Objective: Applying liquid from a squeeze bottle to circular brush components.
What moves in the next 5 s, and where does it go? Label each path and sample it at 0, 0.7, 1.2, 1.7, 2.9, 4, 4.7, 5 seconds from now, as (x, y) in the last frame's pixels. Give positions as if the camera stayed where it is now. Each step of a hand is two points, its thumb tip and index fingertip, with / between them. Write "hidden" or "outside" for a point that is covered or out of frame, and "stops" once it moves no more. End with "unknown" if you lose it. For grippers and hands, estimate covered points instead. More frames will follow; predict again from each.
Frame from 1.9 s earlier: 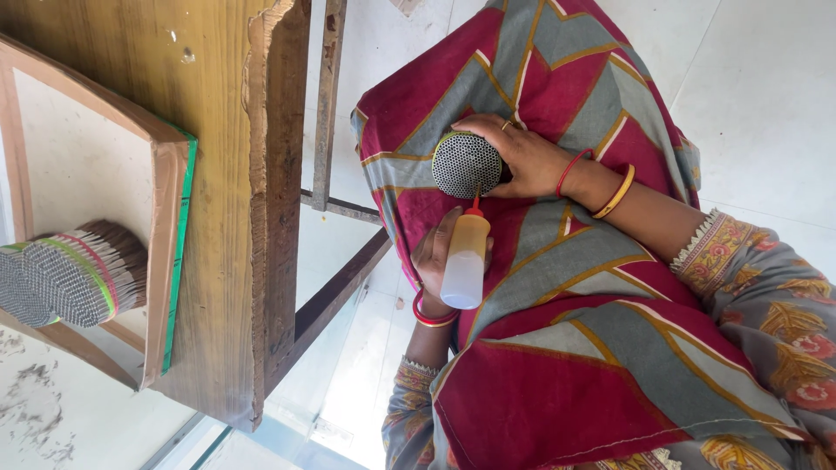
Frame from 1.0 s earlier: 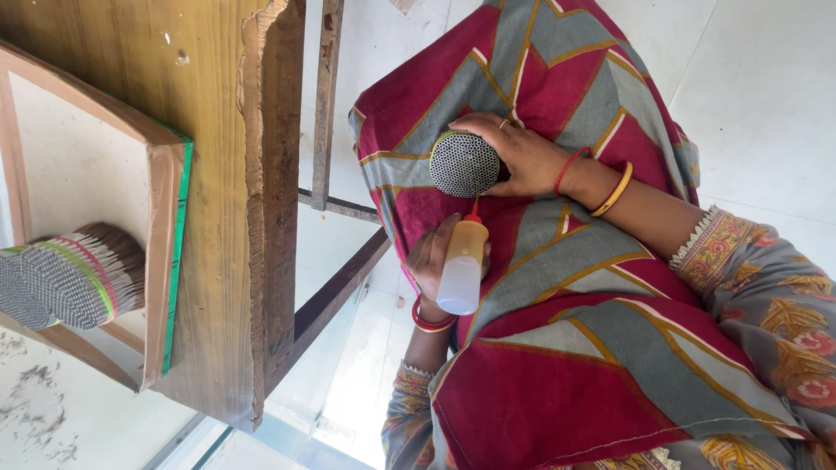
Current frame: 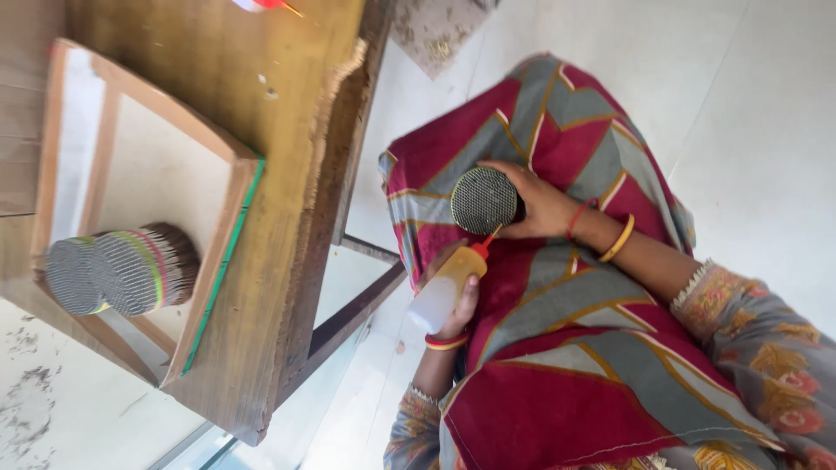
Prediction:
squeeze bottle with red nozzle and amber liquid: (448, 286) (383, 142) (403, 126) (386, 117) (393, 235) (450, 255) (456, 256) (457, 257)
round brush bundle with green band: (485, 201) (459, 173) (454, 194) (454, 194) (477, 205) (473, 202) stops
crumpled red cloth: hidden (484, 75) (464, 105) (478, 88) hidden hidden hidden hidden
left hand: (484, 279)/(459, 247) (381, 124)/(413, 132) (408, 105)/(432, 120) (392, 94)/(420, 103) (389, 229)/(422, 202) (473, 226)/(439, 209) (480, 228)/(442, 210) (480, 230)/(444, 211)
right hand: (495, 237)/(482, 164) (464, 163)/(481, 118) (470, 100)/(467, 91) (491, 35)/(483, 44) (484, 244)/(471, 165) (488, 229)/(455, 168) stops

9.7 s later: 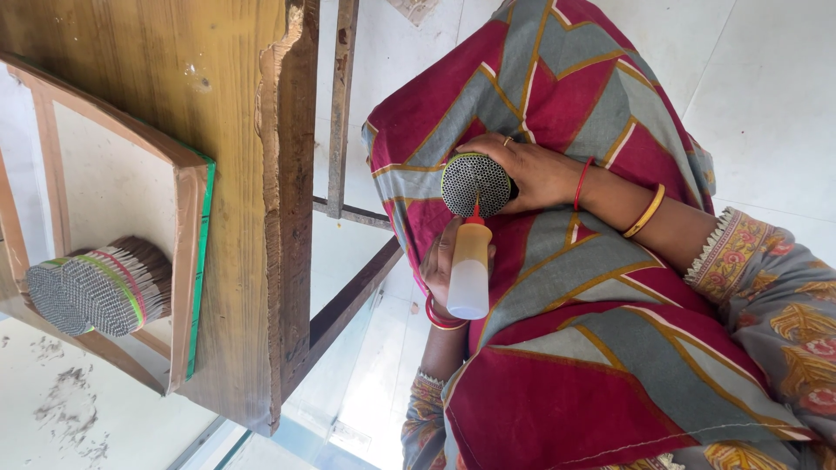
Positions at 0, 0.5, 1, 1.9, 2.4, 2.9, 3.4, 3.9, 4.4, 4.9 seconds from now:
squeeze bottle with red nozzle and amber liquid: (470, 266) (470, 272) (469, 275) (469, 277) (468, 278) stops
left hand: (495, 242)/(455, 218) (495, 247)/(456, 223) (495, 249)/(456, 224) (495, 253)/(458, 227) (494, 256)/(456, 229) (493, 255)/(457, 229) (491, 255)/(457, 231) (490, 257)/(454, 232) stops

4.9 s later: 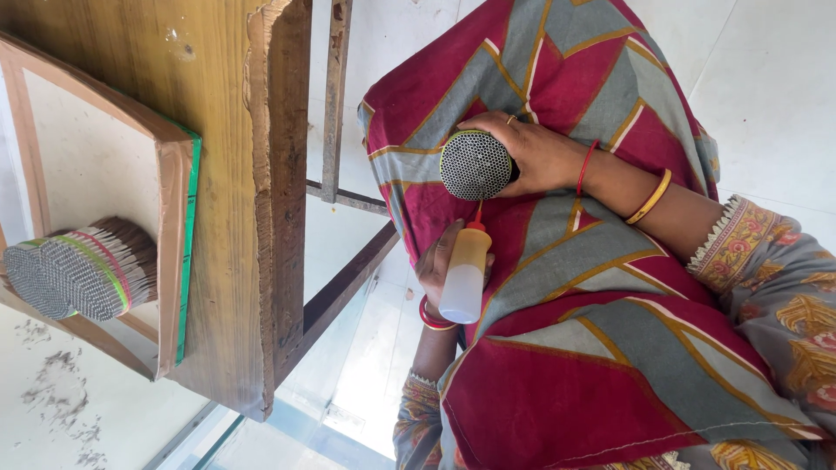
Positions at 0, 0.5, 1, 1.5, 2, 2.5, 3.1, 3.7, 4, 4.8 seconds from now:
squeeze bottle with red nozzle and amber liquid: (465, 272) (464, 271) (470, 270) (451, 256) (457, 234) stops
left hand: (496, 250)/(457, 221) (495, 250)/(456, 221) (499, 250)/(461, 220) (478, 231)/(447, 204) (482, 206)/(441, 181) (483, 207)/(441, 183) (483, 206)/(442, 184) (487, 212)/(443, 188) stops

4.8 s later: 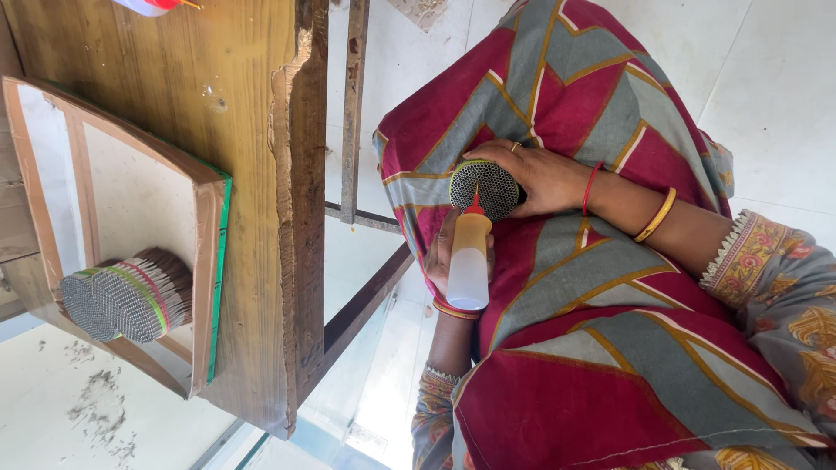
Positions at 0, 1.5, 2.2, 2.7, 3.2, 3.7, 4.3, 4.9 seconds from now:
squeeze bottle with red nozzle and amber liquid: (469, 257) (469, 261) (472, 266) (474, 268) (475, 269) (475, 270) (477, 266) (474, 277)
left hand: (492, 234)/(451, 212) (491, 235)/(453, 216) (495, 241)/(458, 217) (495, 242)/(459, 220) (496, 243)/(461, 224) (496, 245)/(462, 226) (498, 239)/(462, 219) (496, 253)/(462, 231)

